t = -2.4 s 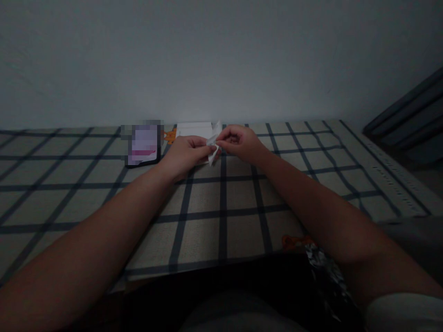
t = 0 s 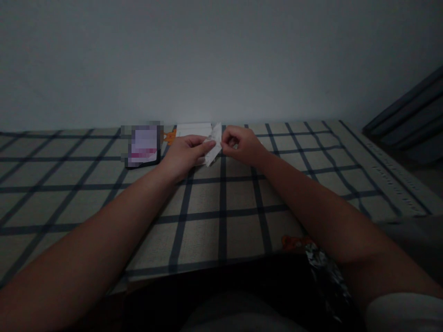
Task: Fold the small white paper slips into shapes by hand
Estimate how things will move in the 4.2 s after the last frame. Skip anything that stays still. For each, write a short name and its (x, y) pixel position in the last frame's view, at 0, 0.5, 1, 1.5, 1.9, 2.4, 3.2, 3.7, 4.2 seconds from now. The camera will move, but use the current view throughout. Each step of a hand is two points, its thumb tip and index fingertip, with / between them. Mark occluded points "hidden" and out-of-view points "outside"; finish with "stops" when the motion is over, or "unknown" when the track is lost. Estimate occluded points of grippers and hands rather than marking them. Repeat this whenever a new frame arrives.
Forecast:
left hand: (219, 143)/(216, 145) (220, 143)/(216, 144) (220, 143)/(215, 147) (217, 142)/(212, 148) (214, 142)/(210, 148) (213, 144)/(210, 148) (218, 148)/(212, 151) (216, 151)/(213, 154) (216, 152)/(212, 152)
right hand: (220, 147)/(227, 146) (216, 142)/(222, 145) (216, 143)/(221, 146) (214, 143)/(222, 147) (216, 152)/(211, 145) (215, 151)/(214, 147) (217, 146)/(220, 139) (218, 146)/(217, 145) (217, 148)/(218, 146)

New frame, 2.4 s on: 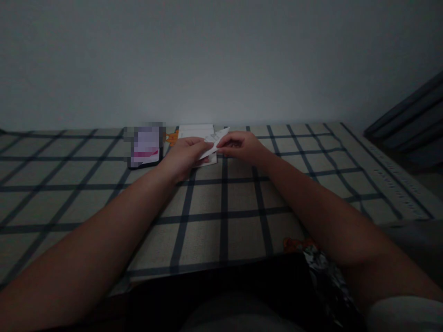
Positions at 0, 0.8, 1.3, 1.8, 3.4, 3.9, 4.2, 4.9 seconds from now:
right hand: (217, 152)/(215, 148) (219, 147)/(221, 140) (219, 147)/(219, 146) (218, 149)/(219, 147) (217, 141)/(222, 147) (215, 148)/(220, 154) stops

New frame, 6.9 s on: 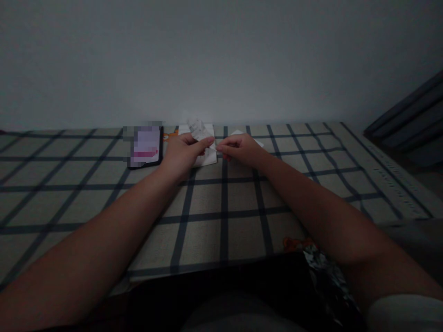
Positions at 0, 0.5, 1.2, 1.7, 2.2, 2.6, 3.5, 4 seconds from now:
folded white paper slip: (203, 136) (204, 136) (203, 136) (203, 135) (202, 135) (204, 138) (213, 146) (215, 149)

